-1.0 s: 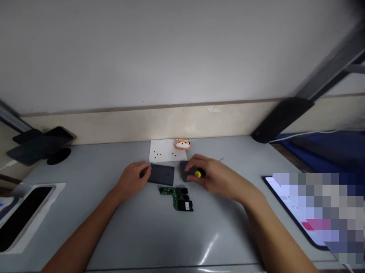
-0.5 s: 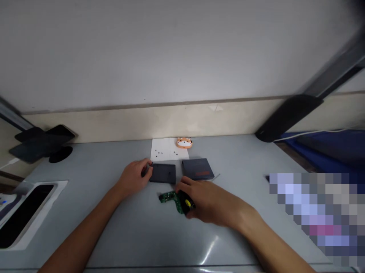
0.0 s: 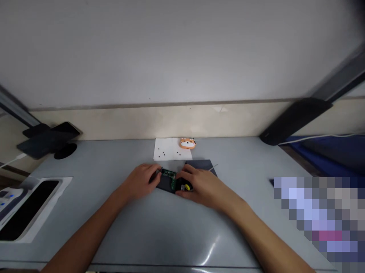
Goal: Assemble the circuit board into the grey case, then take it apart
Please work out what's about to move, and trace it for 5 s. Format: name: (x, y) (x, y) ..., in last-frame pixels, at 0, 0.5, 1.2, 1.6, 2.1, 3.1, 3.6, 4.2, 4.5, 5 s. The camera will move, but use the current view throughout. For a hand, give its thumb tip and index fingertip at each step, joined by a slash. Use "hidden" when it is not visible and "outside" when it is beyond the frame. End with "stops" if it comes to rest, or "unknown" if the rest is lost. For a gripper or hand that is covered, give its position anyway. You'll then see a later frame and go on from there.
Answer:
grey case base tray: (167, 182) (167, 180) (173, 187) (172, 185) (172, 186) (171, 183) stops
black and yellow screwdriver: (187, 187) (186, 185) (224, 154) (205, 151) (204, 152) (214, 153) (205, 162) (206, 164) (203, 164) (200, 158)
small black screw: (180, 155) (180, 155) (180, 155) (180, 155) (176, 154) (181, 159) (174, 171) (171, 172) (170, 173) (174, 172)
left hand: (159, 173)/(163, 173) (155, 173)/(160, 172) (179, 191)/(185, 176) (179, 192)/(185, 177) (180, 192)/(185, 176) (177, 190)/(176, 178) (172, 176)/(173, 174) (169, 173)/(172, 175) (169, 173)/(172, 175) (171, 175)/(174, 172)
right hand: (180, 191)/(178, 180) (177, 191)/(176, 180) (238, 138)/(221, 146) (211, 141)/(204, 150) (213, 140)/(204, 150) (224, 140)/(215, 150) (211, 147)/(205, 159) (212, 147)/(205, 160) (207, 148)/(202, 159) (207, 149)/(205, 146)

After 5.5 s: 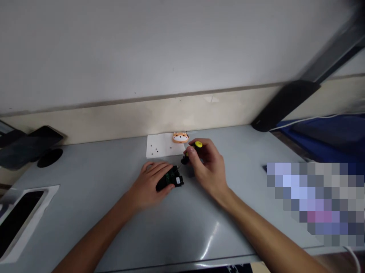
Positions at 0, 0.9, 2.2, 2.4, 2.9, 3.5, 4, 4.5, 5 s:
black and yellow screwdriver: (189, 155) (188, 156) (184, 157) (182, 157) (180, 153) (186, 152) (187, 154) (188, 151) (185, 157)
left hand: (171, 184)/(176, 167) (172, 184)/(177, 169) (172, 184)/(172, 178) stops
right hand: (189, 148)/(190, 145) (187, 150)/(188, 147) (179, 156)/(182, 152) (178, 158)/(178, 154) (170, 145)/(169, 152) (184, 139)/(183, 148) (182, 145)/(184, 152) (186, 141)/(188, 147) (186, 147)/(188, 152)

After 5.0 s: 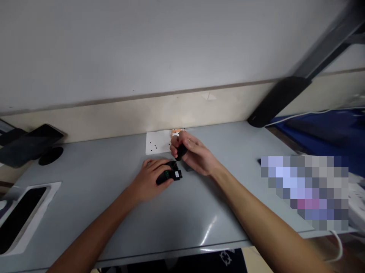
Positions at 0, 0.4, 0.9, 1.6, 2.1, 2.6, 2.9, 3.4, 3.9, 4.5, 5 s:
black and yellow screwdriver: (182, 150) (184, 146) (187, 144) (181, 148) (187, 146) (188, 148) (183, 149) (183, 147) (182, 147) (185, 148) (194, 130)
right hand: (183, 141)/(185, 146) (192, 130)/(181, 141) (193, 127)/(185, 142) (186, 131)/(173, 137) (187, 130)/(185, 140) (187, 132)/(187, 144) (187, 133)/(182, 142) (187, 132)/(176, 140) (186, 131)/(174, 137) (180, 135)/(180, 143) (194, 124)/(193, 126)

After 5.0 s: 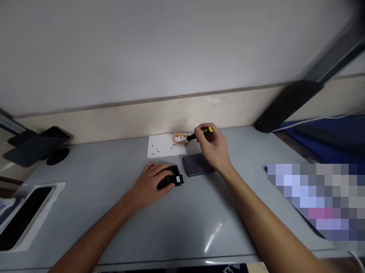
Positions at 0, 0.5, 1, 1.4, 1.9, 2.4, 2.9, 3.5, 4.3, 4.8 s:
black and yellow screwdriver: (196, 135) (192, 139) (181, 144) (180, 146) (179, 147) (176, 146) (175, 148) (172, 150) (167, 151) (163, 149)
small black screw: (172, 147) (171, 148) (153, 158) (152, 159) (154, 162) (156, 166) (155, 168) (154, 168) (153, 170) hidden
left hand: (172, 183)/(174, 177) (156, 168)/(161, 165) (154, 162)/(154, 158) (152, 161)/(154, 160) (153, 164)/(157, 163) (157, 166)/(159, 168) (150, 161)/(156, 161) (154, 167)/(158, 170) stops
right hand: (195, 130)/(195, 131) (190, 135)/(190, 136) (182, 137)/(180, 139) (180, 138)/(179, 141) (179, 140)/(179, 141) (179, 141)/(175, 141) (176, 143)/(174, 143) (172, 145)/(171, 145) (163, 149)/(165, 149) (154, 146)/(161, 146)

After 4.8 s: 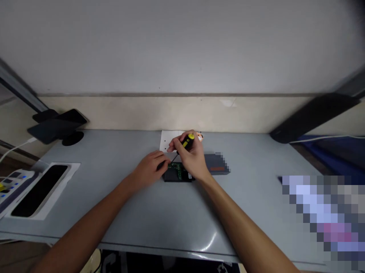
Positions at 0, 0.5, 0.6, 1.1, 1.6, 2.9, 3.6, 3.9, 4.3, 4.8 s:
black and yellow screwdriver: (185, 144) (186, 149) (188, 149) (186, 150) (187, 148) (185, 147) (186, 149) (190, 147) (212, 158) (226, 166)
left hand: (169, 162)/(171, 166) (168, 162)/(171, 166) (169, 163)/(171, 167) (168, 163)/(171, 166) (168, 163)/(171, 166) (168, 164)/(171, 166) (168, 163)/(171, 167) (168, 164)/(172, 167) (170, 163)/(173, 166) (170, 184)/(177, 167)
right hand: (177, 140)/(182, 141) (183, 137)/(188, 140) (188, 134)/(185, 139) (188, 135)/(182, 140) (184, 135)/(185, 141) (194, 131)/(184, 141) (188, 136)/(184, 143) (184, 140)/(183, 142) (194, 154)/(191, 152) (224, 173)/(212, 161)

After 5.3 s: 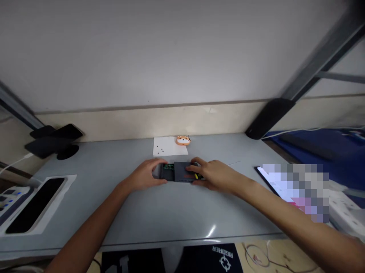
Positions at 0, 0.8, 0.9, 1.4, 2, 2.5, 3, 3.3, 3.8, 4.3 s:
grey case base tray: (168, 173) (161, 174) (162, 174) (170, 172) (172, 166) stops
grey vented case cover: (186, 171) (174, 171) (176, 170) (175, 167) (172, 158) stops
black and yellow screwdriver: (198, 176) (195, 141) (199, 141) (185, 146) (184, 147) (188, 148) (188, 150) (187, 150) (188, 148) (186, 146)
small black screw: (163, 151) (163, 151) (163, 151) (163, 151) (163, 152) (162, 161) (162, 163) (162, 164) hidden hidden
left hand: (167, 182)/(169, 165) (168, 184)/(169, 166) (168, 184)/(168, 166) (164, 173)/(166, 166) (165, 166)/(166, 161) (164, 169)/(161, 157) (163, 168)/(161, 158) (162, 167)/(163, 162) (161, 166)/(162, 164) (161, 165)/(162, 165)
right hand: (196, 182)/(187, 171) (188, 135)/(184, 140) (206, 126)/(194, 133) (190, 137)/(184, 146) (189, 137)/(183, 146) (195, 135)/(187, 146) (194, 136)/(187, 147) (194, 137)/(186, 147) (195, 137)/(186, 146) (192, 137)/(184, 144)

